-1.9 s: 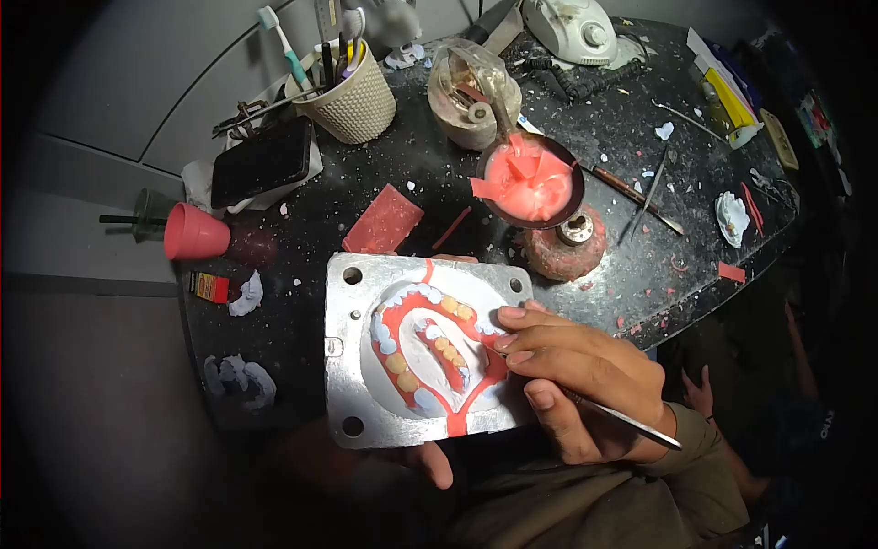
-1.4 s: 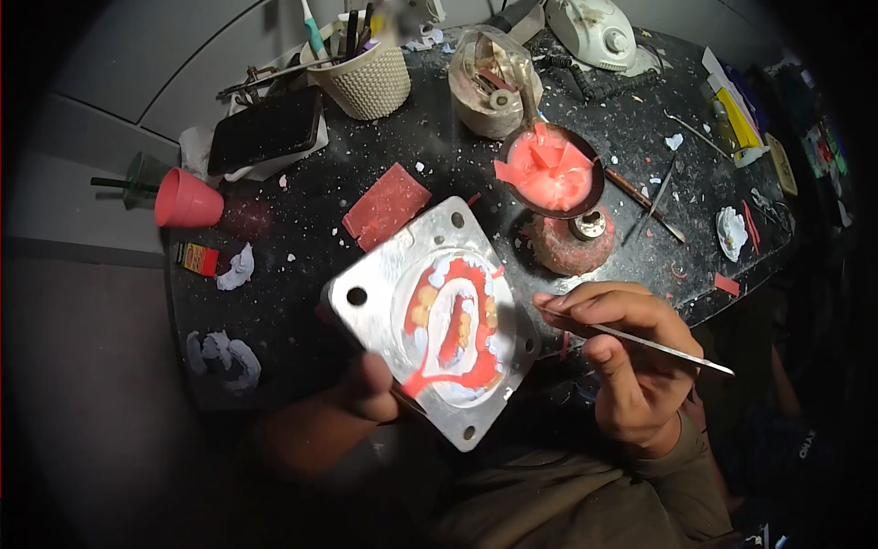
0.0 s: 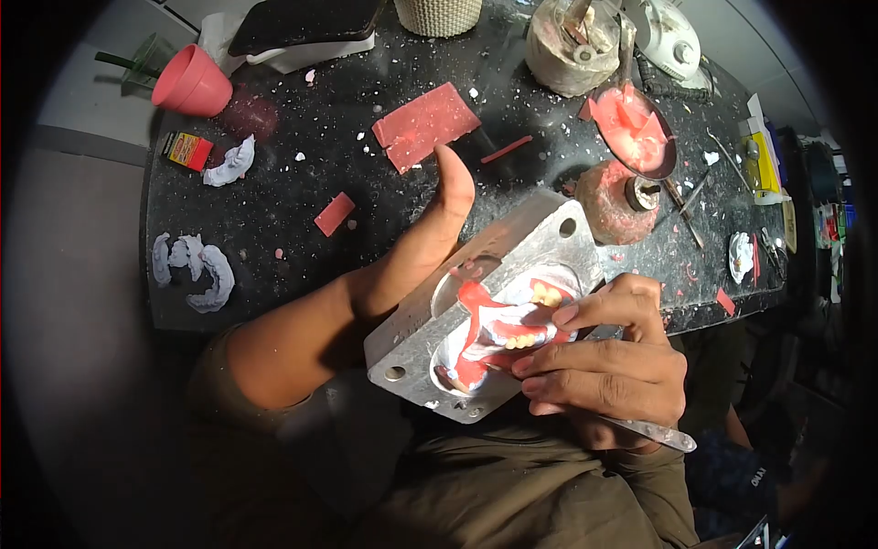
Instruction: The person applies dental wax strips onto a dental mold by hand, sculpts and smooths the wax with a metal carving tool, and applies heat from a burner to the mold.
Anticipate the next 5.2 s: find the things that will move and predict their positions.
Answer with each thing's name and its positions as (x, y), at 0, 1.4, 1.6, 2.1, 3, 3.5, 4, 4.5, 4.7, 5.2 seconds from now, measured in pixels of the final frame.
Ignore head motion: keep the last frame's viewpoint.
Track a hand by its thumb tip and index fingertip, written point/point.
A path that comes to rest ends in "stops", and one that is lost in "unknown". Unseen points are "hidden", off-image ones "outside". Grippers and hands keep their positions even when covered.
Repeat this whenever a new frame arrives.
metal dental flask with denture mold: (487, 313) (486, 307) (486, 304) (488, 307) (489, 305) (487, 305) (489, 305) (487, 300) (495, 284) (495, 262)
metal wax carving tool: (617, 420) (621, 420) (623, 420) (640, 407) (626, 401) (618, 389) (607, 400) (634, 389) (688, 350) (631, 363)
left hand: (492, 246)/(482, 146) (487, 246)/(481, 152) (490, 244)/(476, 150) (486, 249)/(485, 154) (472, 250)/(492, 163) (464, 240)/(498, 165) (444, 215)/(499, 167) (403, 147)/(497, 165) (399, 141)/(509, 177) (319, 165)/(525, 174)
right hand: (530, 413)/(536, 386) (549, 421)/(544, 377) (552, 421)/(546, 373) (555, 403)/(556, 369) (545, 400)/(546, 370) (543, 399)/(546, 372) (531, 403)/(531, 373) (565, 393)/(572, 371) (705, 373)/(678, 351) (578, 341)/(591, 311)

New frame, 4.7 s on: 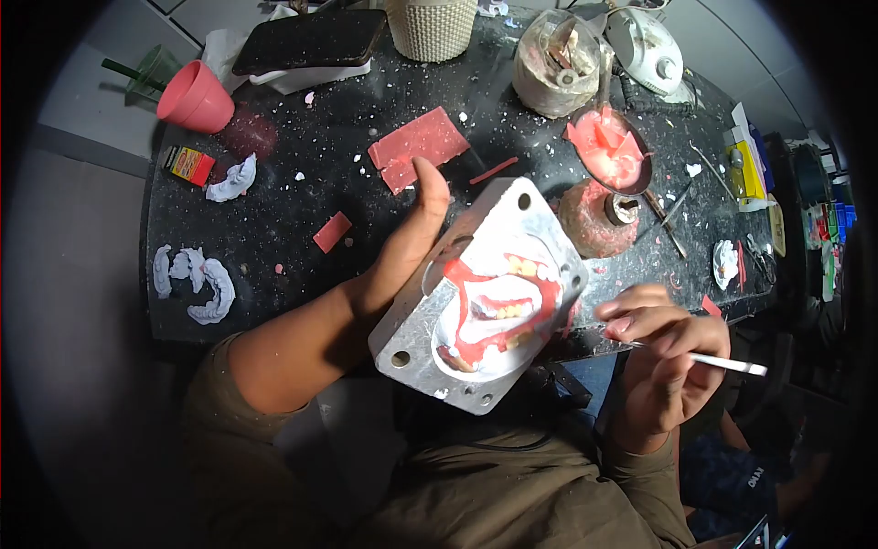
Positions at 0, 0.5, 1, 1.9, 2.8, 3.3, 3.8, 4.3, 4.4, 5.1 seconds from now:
metal dental flask with denture mold: (483, 298) (482, 277) (479, 275) (460, 239) (469, 253) (442, 247) (443, 274) stops
metal wax carving tool: (665, 351) (610, 368) (595, 393) (736, 298) (689, 268) (695, 264) (702, 266) stops
left hand: (393, 163)/(495, 196) (320, 186)/(508, 194) (317, 191)/(504, 192) (349, 117)/(528, 161) (430, 279)/(445, 200) (334, 217)/(351, 167) (428, 184)/(378, 188) (399, 118)/(349, 97) (404, 117)/(361, 109) (312, 111)/(348, 52)
right hand: (679, 369)/(654, 352) (559, 346)/(569, 318) (534, 346)/(542, 325) (742, 295)/(720, 286) (700, 294)/(704, 319) (727, 299)/(727, 318) (735, 308)/(730, 326) (731, 312)/(727, 319) (725, 306)/(727, 303) (677, 292)/(692, 271)

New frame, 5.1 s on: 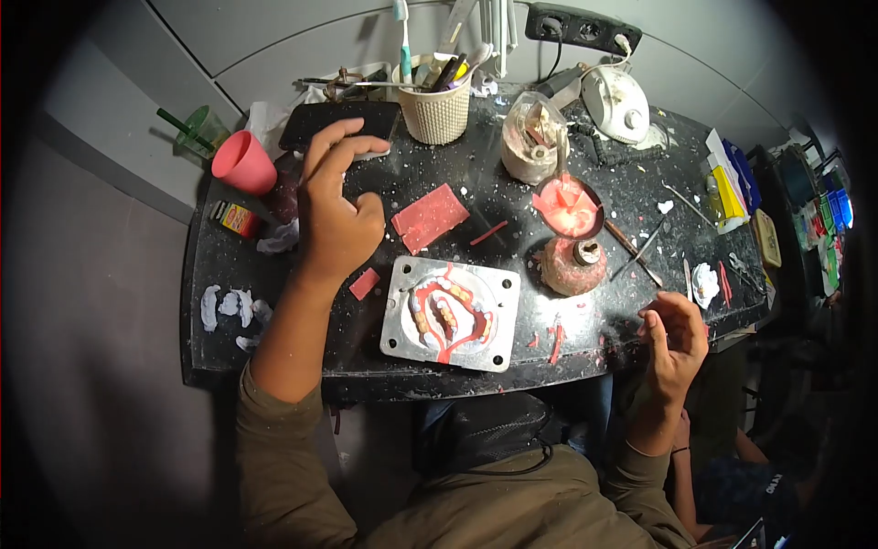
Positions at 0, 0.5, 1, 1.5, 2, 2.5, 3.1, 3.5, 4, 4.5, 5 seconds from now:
thin pink wax strip: (557, 344) (557, 344) (557, 344) (557, 344) (551, 342) (538, 366) (537, 380) (536, 375) (538, 374) (537, 362) (549, 340)
left hand: (352, 190)/(377, 148) (384, 182)/(389, 168) (437, 219)/(434, 215) (453, 252)/(440, 239) (452, 258)/(437, 240) (527, 376)/(528, 361) (517, 384)/(522, 383) (527, 384)/(532, 377) (527, 380)/(529, 376) (526, 370)/(517, 363) (470, 281)/(465, 272)
right hand: (648, 313)/(660, 293) (663, 324)/(673, 307) (628, 325)/(649, 298) (635, 332)/(645, 321) (561, 365)/(574, 362) (567, 381)/(579, 388) (587, 358)/(586, 351) (544, 393)/(552, 382) (558, 387)/(557, 380) (562, 374)/(563, 371) (568, 361)/(574, 357)

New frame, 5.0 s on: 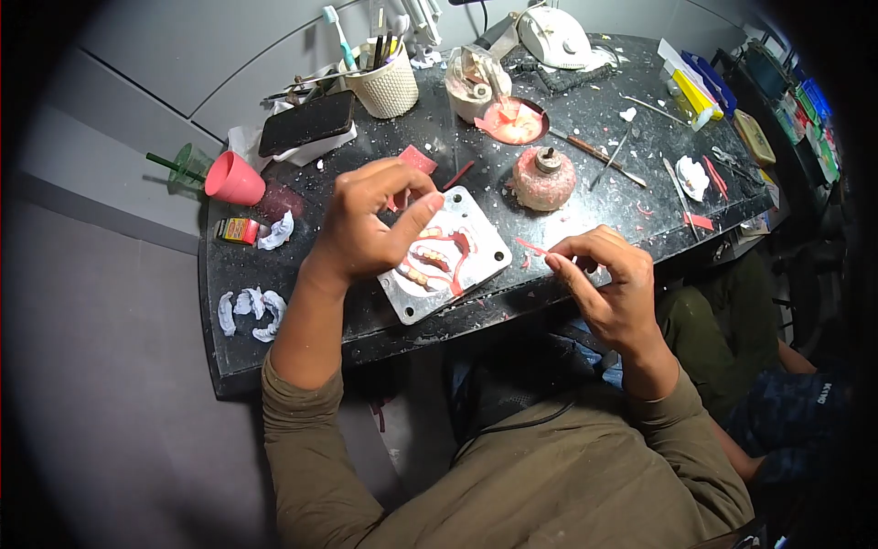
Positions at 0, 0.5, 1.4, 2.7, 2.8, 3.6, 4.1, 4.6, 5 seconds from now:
metal wax carving tool: (680, 196) (680, 196) (679, 194) (569, 330) (573, 328) (562, 308) (563, 308) (609, 249) (627, 216)
thin pink wax strip: (532, 248) (533, 307) (485, 310) (511, 304) (510, 305) (508, 308) (511, 307) (499, 312) (495, 335)
left hand: (433, 203)/(427, 196) (507, 312)/(519, 302) (471, 322)/(470, 311) (496, 315)/(493, 307) (496, 315)/(492, 308) (495, 314)/(490, 310) (496, 316)/(492, 310) (492, 317)/(490, 316) (496, 335)/(494, 330)
right hand: (554, 261)/(559, 255) (566, 307)/(575, 290) (688, 220)/(691, 218) (546, 322)/(542, 306) (540, 327)/(536, 312) (538, 318)/(531, 308) (542, 320)/(535, 309) (601, 287)/(598, 287) (638, 239)/(650, 229)

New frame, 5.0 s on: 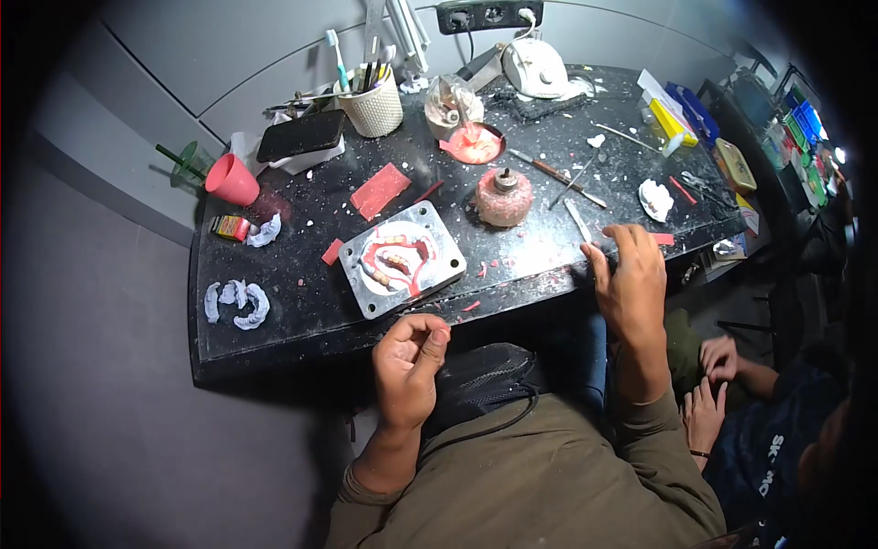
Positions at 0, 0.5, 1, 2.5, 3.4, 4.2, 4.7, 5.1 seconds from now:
metal dental flask with denture mold: (402, 259) (402, 259) (402, 258) (404, 276) (410, 284) stops
metal wax carving tool: (583, 233) (586, 238) (586, 238) (586, 238) (586, 238) (590, 238) (594, 242) (566, 249)
thin pink wax strip: (446, 332) (470, 337) (505, 291) (421, 264) (422, 262) (410, 263) (397, 264) (397, 263)
left hand: (445, 330)/(445, 327) (463, 346)/(467, 335) (397, 311)/(368, 222) (389, 260)/(400, 195) (406, 269)/(423, 211) (399, 265)/(390, 214) (389, 268)/(367, 238) (387, 270)/(366, 239)
right hand: (589, 252)/(602, 243) (482, 345)/(484, 333) (522, 300)/(510, 287) (438, 269)/(437, 261) (436, 269)/(436, 256) (607, 274)/(615, 263) (616, 270)/(619, 266) (524, 263)/(527, 254)

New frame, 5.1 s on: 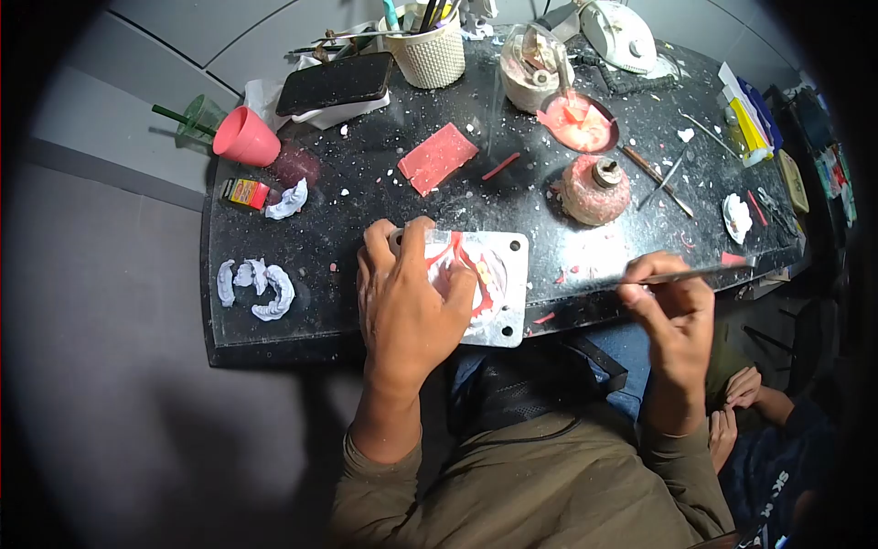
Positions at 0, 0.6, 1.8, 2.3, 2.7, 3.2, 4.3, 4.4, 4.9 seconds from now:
metal dental flask with denture mold: (473, 287) (448, 276) (452, 271) (450, 271) (450, 272) (462, 279) (472, 284) (472, 285) (465, 288)
metal wax carving tool: (665, 277) (511, 287) (503, 298) (502, 298) (502, 296) (522, 237) (516, 230) (536, 227) (504, 248)
thin pink wax strip: (462, 261) (459, 261) (458, 262) (458, 262) (458, 260) (462, 257) (476, 268) (479, 271) (472, 275)
left hand: (450, 268)/(423, 225) (454, 274)/(425, 221) (453, 271)/(426, 221) (449, 271)/(429, 222) (449, 270)/(430, 224) (460, 272)/(434, 223) (464, 279)/(466, 222) (463, 282)/(469, 224) (457, 296)/(477, 235)
right hand: (624, 291)/(630, 280) (490, 286)/(487, 258) (484, 296)/(481, 263) (487, 295)/(483, 265) (486, 296)/(483, 267) (496, 260)/(492, 215) (512, 258)/(499, 229) (529, 247)/(513, 218) (502, 308)/(477, 270)

